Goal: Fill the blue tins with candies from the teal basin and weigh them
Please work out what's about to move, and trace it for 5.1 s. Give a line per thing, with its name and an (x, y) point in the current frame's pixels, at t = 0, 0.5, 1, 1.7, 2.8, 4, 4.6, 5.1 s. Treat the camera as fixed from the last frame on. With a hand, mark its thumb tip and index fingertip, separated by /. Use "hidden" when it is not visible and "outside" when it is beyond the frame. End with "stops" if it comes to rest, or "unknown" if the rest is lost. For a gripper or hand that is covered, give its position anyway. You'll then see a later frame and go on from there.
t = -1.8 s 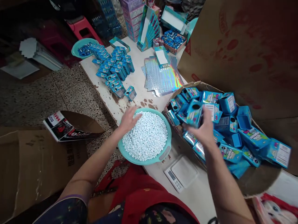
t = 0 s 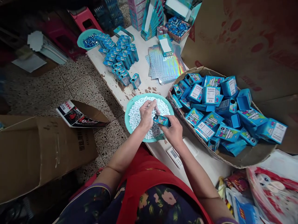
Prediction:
blue candy tin: (162, 121) (162, 121) (163, 121) (171, 122) (164, 121) (164, 118) stops
handful of white candies: (154, 114) (156, 114) (159, 114) hidden (156, 112) (159, 111) (161, 108) (160, 109)
left hand: (156, 100)/(155, 108) (159, 101)/(157, 106) (161, 102)/(159, 106) (160, 100)/(160, 101) (157, 99)/(154, 103) (159, 98)/(159, 105) (161, 96)/(161, 101) (160, 95)/(160, 107)
right hand: (161, 124)/(162, 118) (161, 124)/(163, 118) (162, 124)/(164, 119) (170, 125)/(174, 120) (162, 124)/(164, 118) (162, 121)/(166, 117) stops

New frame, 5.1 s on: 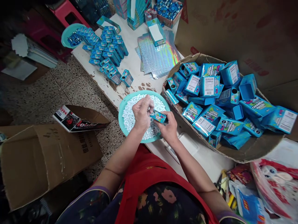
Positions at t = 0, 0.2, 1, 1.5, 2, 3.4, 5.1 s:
blue candy tin: (158, 117) (166, 119) (164, 120) (154, 120) (153, 120) (193, 149) hidden
blue candy tin: (215, 139) (215, 139) (215, 139) (215, 139) (215, 139) (215, 139) (180, 128)
handful of white candies: (150, 110) (149, 109) (145, 108) (143, 112) (146, 112) hidden (145, 108)
left hand: (147, 94)/(150, 107) (147, 94)/(148, 102) (147, 97)/(146, 105) (140, 96)/(143, 107) (142, 97)/(144, 107) (153, 106)/(151, 107) (145, 96)/(145, 102)
right hand: (156, 120)/(160, 114) (162, 122)/(168, 116) (163, 124)/(168, 118) (154, 123)/(155, 118) (154, 123)/(155, 118) (191, 153)/(199, 149) (177, 131)/(183, 122)

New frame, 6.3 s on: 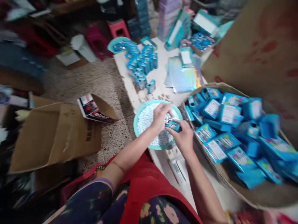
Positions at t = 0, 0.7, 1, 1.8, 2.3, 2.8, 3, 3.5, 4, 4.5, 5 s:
blue candy tin: (173, 126) (179, 125) (185, 130) (190, 134) (174, 130) (173, 129) (174, 129) (178, 129) (178, 128) (183, 130) (187, 133)
handful of white candies: (168, 117) (174, 119) hidden hidden (167, 120) (169, 122) (170, 121) (172, 123) (172, 121) stops
left hand: (172, 103)/(170, 109) (179, 106)/(177, 110) (167, 102)/(167, 105) (172, 118)/(170, 118) (169, 110)/(167, 112) (172, 108)/(170, 115) (174, 108)/(171, 114) (175, 108)/(173, 112) (177, 108)/(175, 113) (168, 106)/(170, 108) (175, 119)/(172, 119)
right hand: (168, 125)/(173, 121) (172, 126)/(176, 121) (178, 132)/(184, 125) (184, 135)/(191, 130) (168, 131)/(173, 125) (168, 129)/(172, 125) (168, 129)/(173, 125) (170, 130)/(176, 124) (171, 129)/(176, 123) (176, 134)/(182, 127) (183, 135)/(189, 130)

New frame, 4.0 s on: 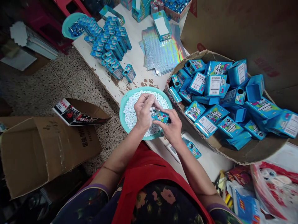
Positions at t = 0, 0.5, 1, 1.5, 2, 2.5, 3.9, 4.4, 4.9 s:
blue candy tin: (160, 116) (167, 117) (173, 119) (161, 118) (161, 120) (189, 139) (188, 140) (167, 126) (192, 146)
handful of white candies: (152, 111) (152, 110) (151, 110) (150, 110) (150, 114) (145, 113) hidden (158, 116) (147, 113)
left hand: (153, 94)/(154, 100) (149, 92)/(152, 94) (161, 105)/(158, 105) (150, 95)/(150, 104) (146, 92)/(148, 104) (144, 98)/(146, 105) (166, 112)/(170, 115) (156, 106)/(162, 110) (149, 101)/(151, 106)
right hand: (155, 119)/(160, 111) (162, 122)/(167, 113) (169, 122)/(175, 114) (155, 121)/(161, 113) (156, 123)/(162, 115) (186, 145)/(194, 135) (187, 146)/(194, 140) (166, 129)/(170, 121) (192, 151)/(198, 146)

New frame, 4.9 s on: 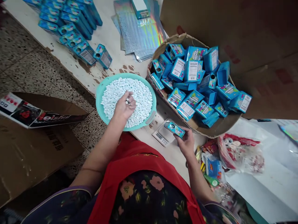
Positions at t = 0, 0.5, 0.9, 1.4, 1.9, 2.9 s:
blue candy tin: (175, 129) (175, 136) (175, 135) (175, 134) (167, 130) (175, 133)
handful of white candies: (129, 101) (131, 104) (132, 103) (142, 110) (159, 120) (139, 111)
left hand: (129, 89)/(132, 94) (132, 97)/(132, 96) (132, 95)/(133, 97) (145, 102)/(146, 103) (162, 107)/(164, 117) (141, 103)/(144, 103)
right hand: (174, 134)/(180, 129) (174, 142)/(183, 138) (179, 145)/(186, 142) (174, 137)/(179, 134) (166, 132)/(170, 127) (178, 141)/(187, 136)

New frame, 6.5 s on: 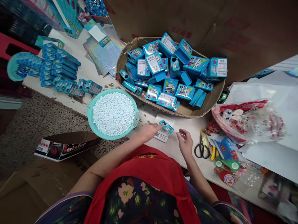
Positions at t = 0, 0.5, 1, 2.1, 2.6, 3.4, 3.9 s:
blue candy tin: (166, 127) (166, 128) (158, 124) (87, 96) stops
blue candy tin: (167, 101) (167, 101) (167, 101) (161, 110) (150, 125) (155, 126) (114, 114)
right hand: (178, 133)/(180, 130) (165, 131)/(166, 124) (157, 129)/(158, 120) (161, 114)/(166, 106) (152, 126)/(157, 120) (157, 123)/(162, 118) (114, 120)/(113, 110)

